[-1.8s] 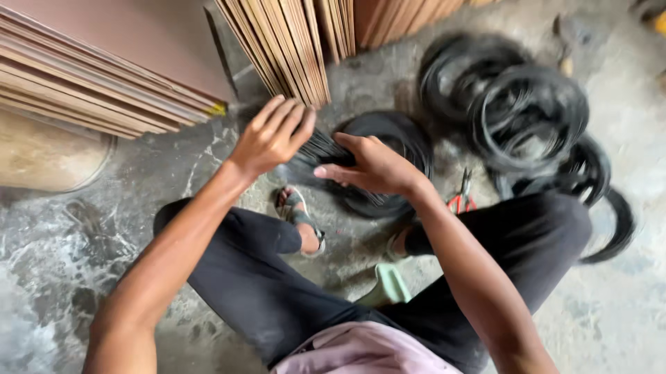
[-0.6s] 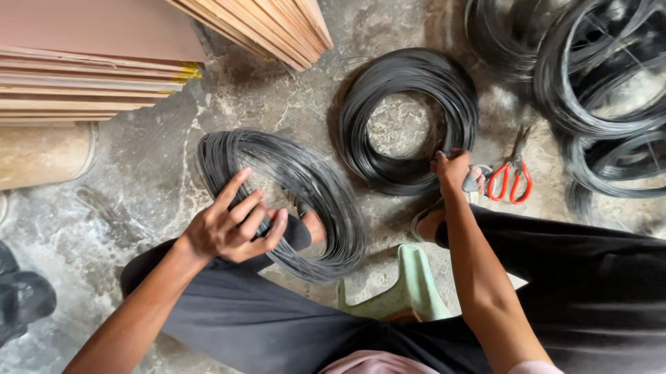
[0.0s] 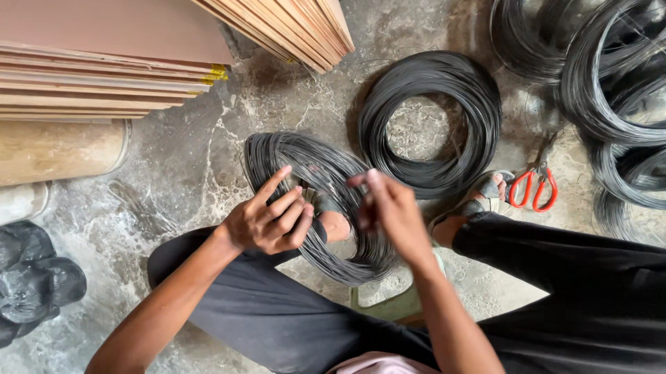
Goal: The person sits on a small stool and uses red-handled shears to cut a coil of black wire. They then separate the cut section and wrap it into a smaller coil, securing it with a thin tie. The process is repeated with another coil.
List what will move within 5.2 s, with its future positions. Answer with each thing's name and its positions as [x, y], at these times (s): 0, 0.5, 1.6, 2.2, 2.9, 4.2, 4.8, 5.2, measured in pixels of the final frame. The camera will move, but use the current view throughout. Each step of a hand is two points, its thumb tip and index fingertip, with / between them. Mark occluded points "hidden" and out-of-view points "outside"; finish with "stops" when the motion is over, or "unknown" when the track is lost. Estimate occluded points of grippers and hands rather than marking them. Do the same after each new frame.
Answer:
small black wire coil: [321, 206] [317, 191] [313, 192] [307, 206] [288, 208] [292, 196] [295, 196] [299, 200]
left hand: [308, 205]/[313, 218] [314, 195]/[319, 206] [315, 198]/[315, 212] [297, 228]/[294, 233] [278, 231]/[268, 243] [294, 209]/[299, 221] [303, 204]/[309, 214] [296, 203]/[304, 217]
right hand: [375, 177]/[351, 192] [472, 116]/[474, 120] [332, 213]/[335, 223] [473, 90]/[466, 98] [475, 80]/[468, 89] [300, 229]/[301, 226] [321, 222]/[318, 223] [321, 217]/[318, 221]

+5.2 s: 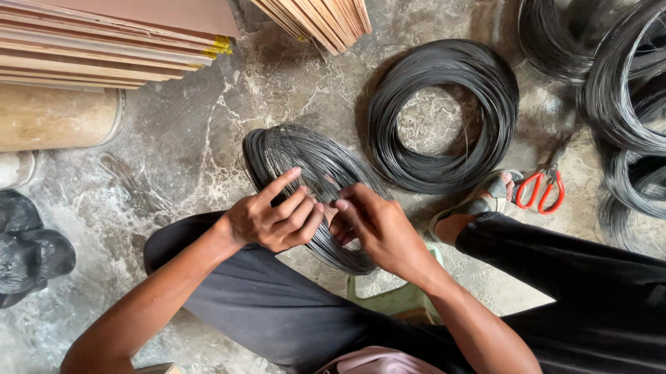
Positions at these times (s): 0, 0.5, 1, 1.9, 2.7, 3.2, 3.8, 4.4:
left hand: [313, 196]/[321, 212] [315, 208]/[320, 218] [318, 209]/[326, 216] [314, 204]/[321, 218] [312, 216]/[316, 218] [312, 224]/[325, 210] [318, 211]/[326, 213] [325, 212]/[331, 217]
right hand: [339, 213]/[335, 215] [340, 215]/[335, 214] [340, 220]/[344, 202] [342, 220]/[333, 221] [329, 233]/[330, 193] [322, 235]/[326, 204] [333, 225]/[329, 220] [331, 233]/[335, 229]

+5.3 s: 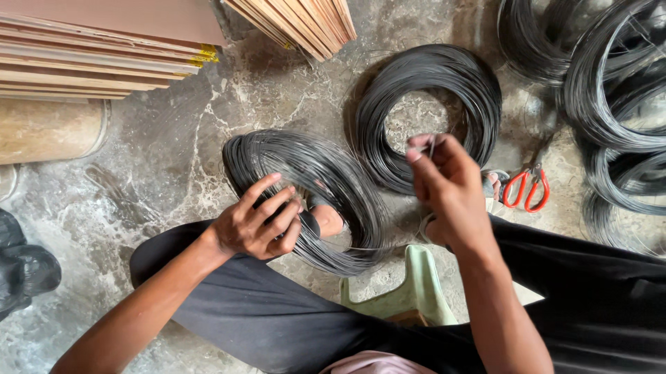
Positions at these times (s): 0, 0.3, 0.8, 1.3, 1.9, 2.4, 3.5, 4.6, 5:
small black wire coil: [304, 201] [304, 200] [307, 197] [301, 203] [310, 197] [299, 193] [327, 178] [284, 145] [293, 138]
red-handled shears: [531, 178] [531, 178] [531, 178] [531, 178] [531, 178] [531, 178] [537, 174] [404, 163] [403, 165]
left hand: [297, 219]/[299, 226] [298, 215]/[300, 225] [304, 205]/[308, 222] [299, 220]/[303, 224] [295, 235]/[294, 237] [288, 199]/[295, 208] [326, 196]/[327, 202] [283, 143]/[282, 151] [269, 152]/[268, 159]
right hand: [412, 159]/[413, 154] [435, 143]/[426, 145] [319, 232]/[320, 233] [426, 142]/[416, 144] [310, 249]/[302, 223] [461, 154]/[472, 149] [520, 189]/[548, 196] [388, 181]/[402, 183] [390, 185]/[402, 184]

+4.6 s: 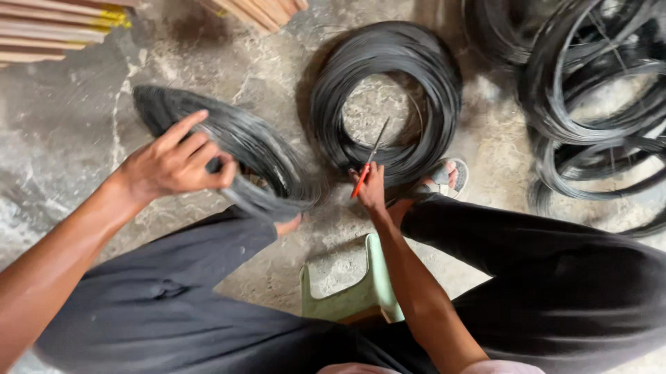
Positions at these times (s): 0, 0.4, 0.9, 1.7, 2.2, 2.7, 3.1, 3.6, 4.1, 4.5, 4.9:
small black wire coil: [227, 153] [239, 137] [218, 143] [223, 139] stops
red-handled shears: [368, 164] [366, 166] [355, 161] [341, 157] [310, 158] [315, 169] [314, 168] [297, 190] [302, 176] [329, 190] [408, 186]
left hand: [224, 156]/[224, 167] [209, 159]/[209, 167] [184, 181]/[184, 180] [270, 197]/[265, 189] [307, 143]/[304, 120] [303, 140]/[305, 140] [303, 141]/[308, 140] [304, 138]/[312, 141] [313, 144]/[314, 148] [322, 151]/[322, 151] [304, 164]/[302, 160]
right hand: [350, 175]/[364, 176] [353, 179]/[365, 177] [357, 179]/[369, 180] [355, 189]/[366, 191] [332, 192]/[337, 188] [324, 195]/[334, 199] [322, 197]/[331, 202] [315, 194]/[318, 208] [319, 172]/[329, 198] [345, 187]/[351, 200] [420, 172]/[419, 185]

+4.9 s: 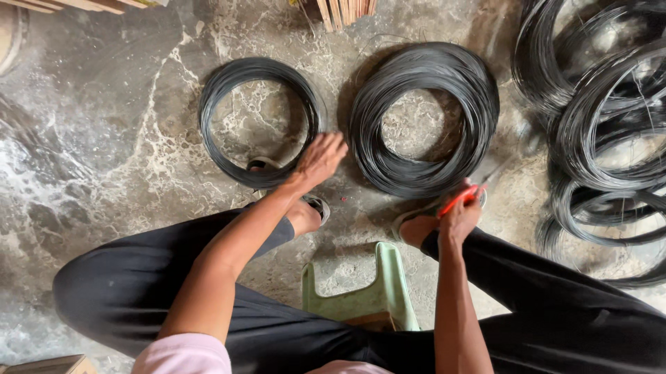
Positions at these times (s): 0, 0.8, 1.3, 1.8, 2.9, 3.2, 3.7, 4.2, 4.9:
red-handled shears: [470, 192] [481, 188] [474, 186] [476, 196] [491, 188] [506, 191] [505, 128] [534, 112] [552, 122]
left hand: [344, 158]/[343, 153] [339, 164]/[301, 130] [382, 113]/[373, 113] [366, 106]/[367, 121] [360, 119]/[366, 109] [370, 124]/[378, 115] [368, 126]/[376, 121] [365, 127]/[369, 104] [481, 188]/[483, 167]
right hand: [462, 185]/[454, 198] [474, 181]/[466, 200] [467, 181]/[483, 194] [449, 181]/[454, 196] [468, 187]/[472, 194] [505, 185]/[495, 191] [476, 129]/[501, 134] [498, 120]/[521, 117] [509, 136]/[530, 132]

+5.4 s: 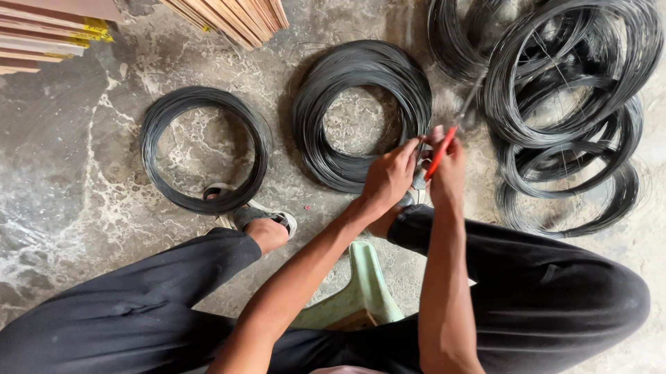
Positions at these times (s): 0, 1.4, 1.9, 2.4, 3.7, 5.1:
red-handled shears: [450, 135] [474, 75] [344, 168] [340, 178] [348, 165] [426, 144]
left hand: [417, 159]/[424, 147] [311, 120]/[312, 117] [313, 129]/[319, 126] [320, 133]/[321, 125] [329, 133]/[328, 130] [415, 122]/[420, 125]
right hand: [437, 133]/[433, 145] [460, 94]/[473, 95] [323, 189]/[339, 191] [333, 200]/[335, 193] [329, 168]/[341, 185] [420, 163]/[434, 149]

